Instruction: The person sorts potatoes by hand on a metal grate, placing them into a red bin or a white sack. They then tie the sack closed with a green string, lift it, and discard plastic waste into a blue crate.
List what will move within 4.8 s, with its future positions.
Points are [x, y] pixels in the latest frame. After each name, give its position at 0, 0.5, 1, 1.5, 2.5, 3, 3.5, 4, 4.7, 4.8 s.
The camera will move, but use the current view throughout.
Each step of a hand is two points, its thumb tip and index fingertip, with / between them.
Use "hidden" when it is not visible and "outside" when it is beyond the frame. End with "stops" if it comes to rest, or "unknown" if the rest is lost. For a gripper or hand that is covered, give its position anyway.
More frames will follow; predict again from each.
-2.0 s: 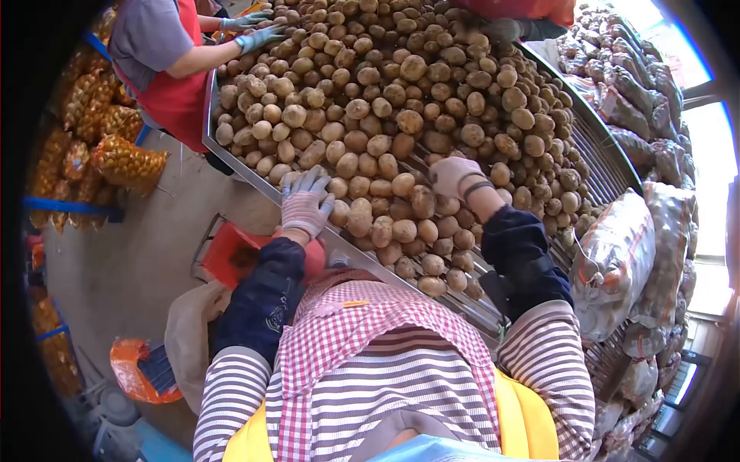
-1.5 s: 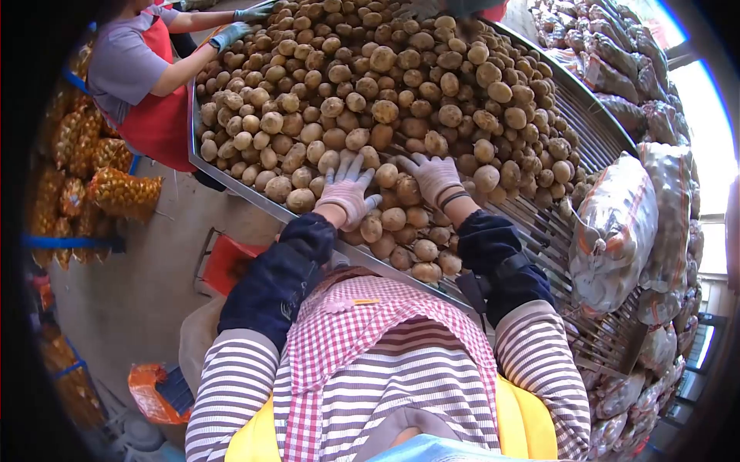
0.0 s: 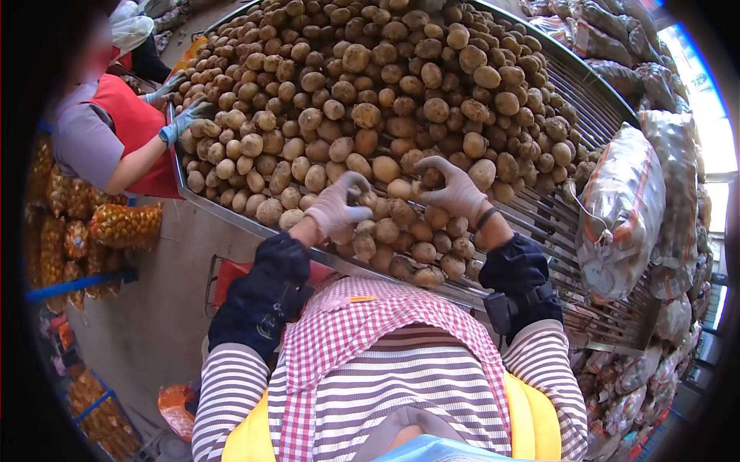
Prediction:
handful of small potatoes: [363, 201] [356, 214] [230, 210] [235, 225] [245, 336] hidden hidden hidden hidden hidden
few brown potatoes: hidden hidden hidden hidden hidden hidden [361, 251] [347, 272] stops
left hand: [369, 212]/[368, 186] [329, 187]/[373, 190] [193, 190]/[221, 187] [192, 210]/[224, 196] [221, 325]/[235, 329] [252, 319]/[230, 312] [363, 240]/[366, 226] [352, 244]/[365, 252] [343, 242]/[358, 247] [346, 241]/[360, 246]
right hand: [418, 196]/[418, 166] [370, 212]/[358, 185] [394, 226]/[378, 207] [405, 234]/[386, 215] [450, 209]/[451, 187] [426, 219]/[422, 197] [395, 223]/[397, 190] [413, 186]/[411, 166] [469, 193]/[473, 182] [460, 207]/[468, 189]

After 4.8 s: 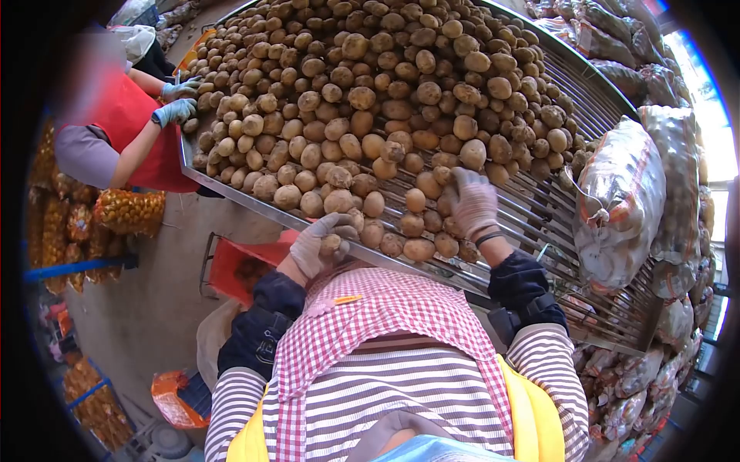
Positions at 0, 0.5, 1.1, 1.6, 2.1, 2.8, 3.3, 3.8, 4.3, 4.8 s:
few brown potatoes: [332, 246] [331, 246] [329, 246] [320, 183] [335, 171] [271, 148] [229, 135] [218, 137] [366, 177] [249, 285]
left hand: [335, 212]/[349, 219] [332, 211]/[350, 220] [333, 213]/[350, 220] [331, 183]/[322, 165] [350, 169]/[336, 170] [328, 144]/[322, 143] [205, 111]/[220, 111] [199, 111]/[213, 110] [349, 169]/[381, 142] [249, 277]/[250, 264]
right hand: [451, 185]/[458, 166] [429, 179]/[430, 156] [412, 189]/[397, 173] [413, 187]/[400, 168] [411, 185]/[403, 166] [410, 190]/[405, 169] [409, 190]/[403, 171] [409, 185]/[412, 162] [408, 180]/[422, 148] [418, 189]/[424, 169]

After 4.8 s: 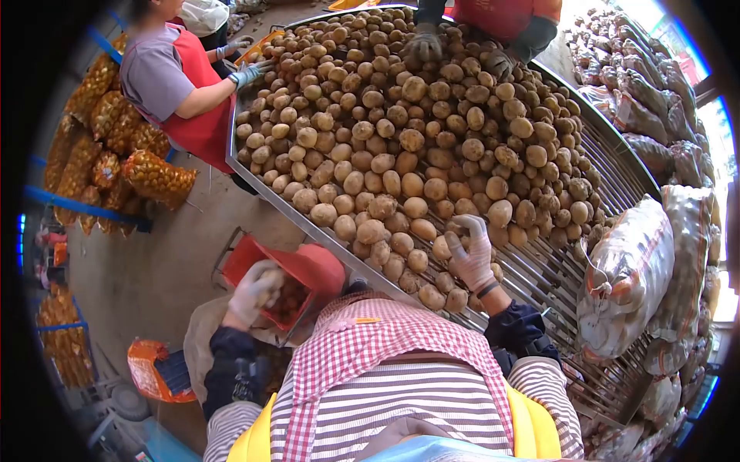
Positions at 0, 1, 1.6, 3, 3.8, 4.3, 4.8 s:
brown potato: hidden hidden hidden hidden hidden [350, 225] [265, 277]
left hand: [272, 278]/[275, 266] [368, 112]/[353, 88] [368, 169]/[373, 154] [316, 91]/[314, 86] [219, 357]/[210, 350] [355, 197]/[373, 203] [269, 272]/[270, 271]
right hand: [448, 236]/[456, 220] [426, 129]/[415, 103] [424, 182]/[414, 166] [424, 166]/[419, 159] [423, 166]/[418, 162] [388, 194]/[387, 170] [418, 243]/[424, 213]

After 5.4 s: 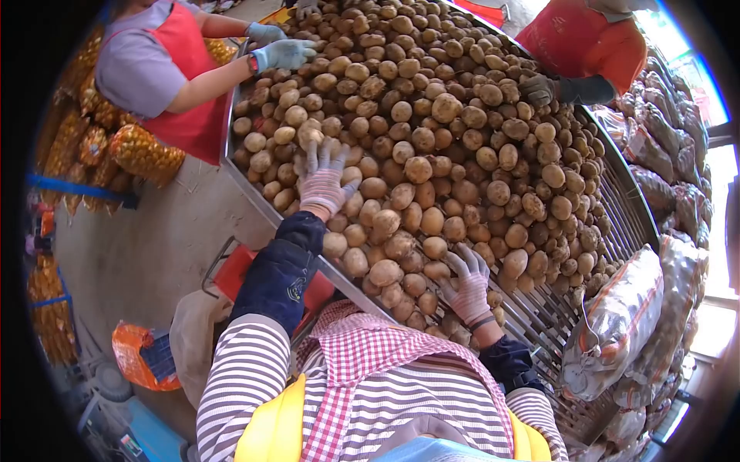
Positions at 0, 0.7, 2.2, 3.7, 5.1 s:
handful of round potatoes: hidden hidden [362, 219] [372, 234] [377, 228]
left hand: [356, 180]/[346, 147] [456, 143]/[456, 131] [357, 199]/[387, 209] [350, 195]/[389, 204] [345, 194]/[389, 204]
right hand: [443, 281]/[449, 254] [430, 210]/[426, 191] [413, 199]/[414, 173] [452, 148]/[456, 134] [452, 113]/[449, 101]

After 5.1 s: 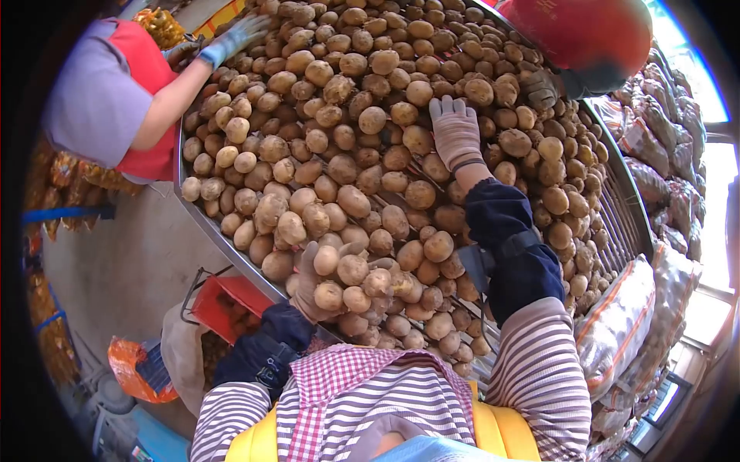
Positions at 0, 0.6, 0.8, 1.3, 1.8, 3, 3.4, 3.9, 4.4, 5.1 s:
handful of round potatoes: [348, 278] [348, 277] [346, 279] [350, 285] [320, 321] hidden hidden hidden hidden hidden
brown potato: hidden hidden hidden [449, 234] [362, 300] hidden hidden hidden hidden hidden
left hand: [308, 240]/[361, 246] [304, 239]/[364, 243] [303, 239]/[362, 242] [311, 243]/[367, 247] [275, 289]/[331, 289] [382, 356]/[392, 331] [331, 221]/[343, 192] [399, 316]/[418, 292] [392, 309]/[409, 281] [392, 308]/[408, 280]
right hand: [438, 119]/[435, 105] [432, 133]/[428, 124] [427, 145]/[421, 137] [438, 244]/[444, 212] [360, 310]/[351, 291] [443, 340]/[454, 323] [485, 362]/[502, 351] [471, 348]/[485, 331] [483, 320]/[502, 314] [497, 255]/[516, 236]

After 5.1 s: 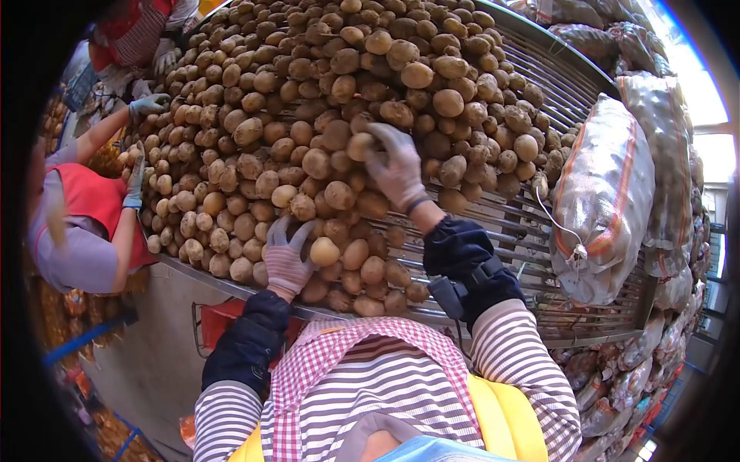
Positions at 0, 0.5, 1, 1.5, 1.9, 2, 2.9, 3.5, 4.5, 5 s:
rough brown potato: hidden hidden hidden [326, 166] [279, 315] [283, 327] hidden hidden hidden hidden
left hand: [317, 256]/[312, 222] [334, 166]/[333, 144] [363, 131]/[371, 109] [334, 180]/[326, 147] [269, 305]/[277, 293] [272, 317]/[281, 308] [230, 316]/[202, 307] [243, 231]/[198, 201] [198, 119]/[193, 103] [196, 115]/[185, 104]
right hand: [364, 153]/[369, 126] [419, 132]/[415, 117] [455, 151]/[457, 142] [438, 155]/[441, 147] [326, 222]/[328, 206] [285, 257]/[286, 238] [325, 248]/[308, 212] [300, 217]/[275, 198] [219, 103]/[203, 92] [267, 118]/[255, 87]

